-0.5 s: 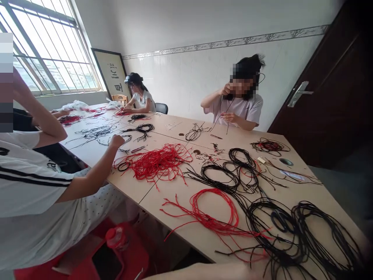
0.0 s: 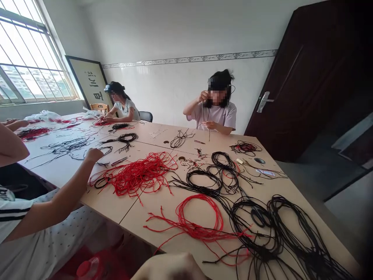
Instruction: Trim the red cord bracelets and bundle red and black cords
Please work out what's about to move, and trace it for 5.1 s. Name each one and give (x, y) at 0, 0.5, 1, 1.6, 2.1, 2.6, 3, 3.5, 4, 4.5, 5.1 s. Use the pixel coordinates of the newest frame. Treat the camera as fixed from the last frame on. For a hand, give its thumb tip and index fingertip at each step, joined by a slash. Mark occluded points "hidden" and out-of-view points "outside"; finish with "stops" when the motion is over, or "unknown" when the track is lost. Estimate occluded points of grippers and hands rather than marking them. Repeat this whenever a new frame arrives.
red knotted cord bracelet: hidden (222, 220) (229, 188) (231, 176) (237, 178) (240, 180) (237, 182) (237, 179) (232, 174) (226, 166) (224, 167)
black-handled scissors: (257, 212) (257, 212) (257, 212) (257, 212) (257, 212) (257, 212) (257, 212) (257, 212) (259, 211) (278, 211) (278, 214)
left hand: outside/(219, 275) (224, 227)/(228, 224) (244, 180)/(239, 192) (238, 175)/(233, 182) (244, 179)/(235, 183) (246, 182)/(236, 187) (247, 184)/(229, 188) (245, 176)/(241, 190) (242, 169)/(232, 183) (226, 161)/(227, 160) (225, 160)/(226, 161)

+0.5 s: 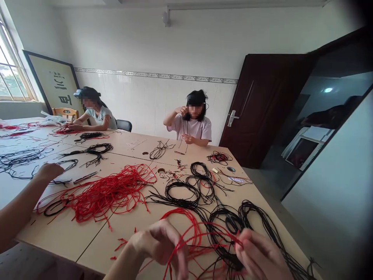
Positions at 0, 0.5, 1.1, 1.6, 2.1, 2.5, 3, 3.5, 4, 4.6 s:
red knotted cord bracelet: (198, 237) (203, 201) (205, 189) (210, 190) (212, 193) (209, 195) (210, 191) (205, 187) (201, 179) (200, 180)
black-handled scissors: (230, 218) (230, 218) (230, 218) (230, 218) (230, 218) (230, 218) (230, 218) (233, 220) (247, 218) (247, 221)
left hand: (200, 244)/(203, 240) (215, 192)/(212, 204) (211, 187)/(207, 194) (216, 191)/(208, 196) (218, 194)/(209, 200) (218, 196)/(203, 202) (216, 188)/(213, 202) (213, 182)/(206, 196) (200, 174)/(202, 173) (200, 173)/(201, 174)
right hand: (239, 232)/(240, 252) (218, 188)/(218, 201) (215, 182)/(212, 184) (221, 183)/(222, 189) (223, 184)/(227, 193) (225, 184)/(225, 190) (229, 206)/(234, 207) (232, 222)/(236, 220) (240, 220)/(251, 227) (250, 220)/(256, 225)

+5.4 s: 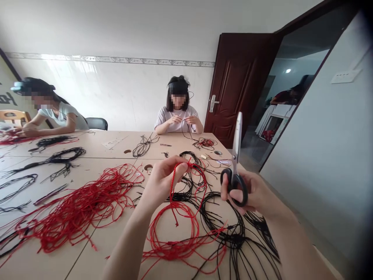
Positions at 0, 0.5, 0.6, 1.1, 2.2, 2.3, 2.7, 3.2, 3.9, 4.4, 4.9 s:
red knotted cord bracelet: (185, 176) (179, 173) (181, 175) (184, 180) (188, 179) (187, 179) (187, 180) (187, 181) (187, 183) (184, 181) (181, 181)
black-handled scissors: (235, 167) (227, 187) (225, 190) (221, 193) (218, 191) (218, 192) (220, 195) (219, 198) (217, 200) (214, 198) (210, 196)
left hand: (186, 163)/(188, 172) (186, 160)/(184, 171) (188, 161)/(186, 174) (195, 168)/(192, 178) (195, 169)/(187, 172) (196, 170)/(187, 172) (196, 169)/(187, 160) (204, 170)/(200, 175) (205, 177)/(205, 182) (205, 174)/(207, 179) (223, 214)/(207, 180)
right hand: (227, 193)/(223, 186) (216, 207)/(226, 197) (217, 213)/(230, 201) (216, 219)/(232, 212) (230, 222)/(238, 213) (231, 224)/(239, 214) (235, 231)/(240, 217) (238, 235)/(238, 220) (236, 238)/(233, 222) (213, 233)/(225, 224) (207, 236)/(231, 218)

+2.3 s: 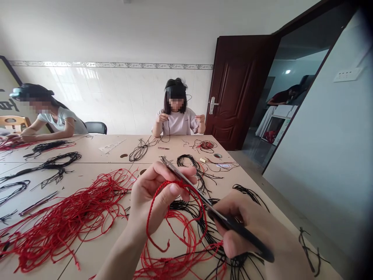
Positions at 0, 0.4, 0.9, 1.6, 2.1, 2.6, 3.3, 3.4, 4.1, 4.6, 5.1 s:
red knotted cord bracelet: (171, 194) (172, 194) (172, 197) (170, 201) (166, 197) (161, 198) (166, 202) (165, 202) (166, 205) (167, 204) (167, 195)
black-handled scissors: (211, 209) (214, 213) (214, 216) (211, 218) (207, 216) (200, 215) (204, 218) (204, 218) (205, 221) (207, 220) (196, 206)
left hand: (182, 182)/(172, 184) (183, 181)/(175, 169) (191, 183)/(188, 188) (191, 192)/(193, 198) (191, 189)/(196, 194) (209, 254)/(196, 196) (191, 194)/(194, 201) (192, 193)/(196, 201) (188, 195)/(192, 205) (191, 194)/(193, 203) (189, 191)/(189, 196)
right hand: (224, 260)/(238, 237) (230, 271)/(239, 239) (235, 276)/(238, 243) outside/(231, 245) (202, 269)/(221, 250) outside/(228, 243) (197, 277)/(217, 258) unknown

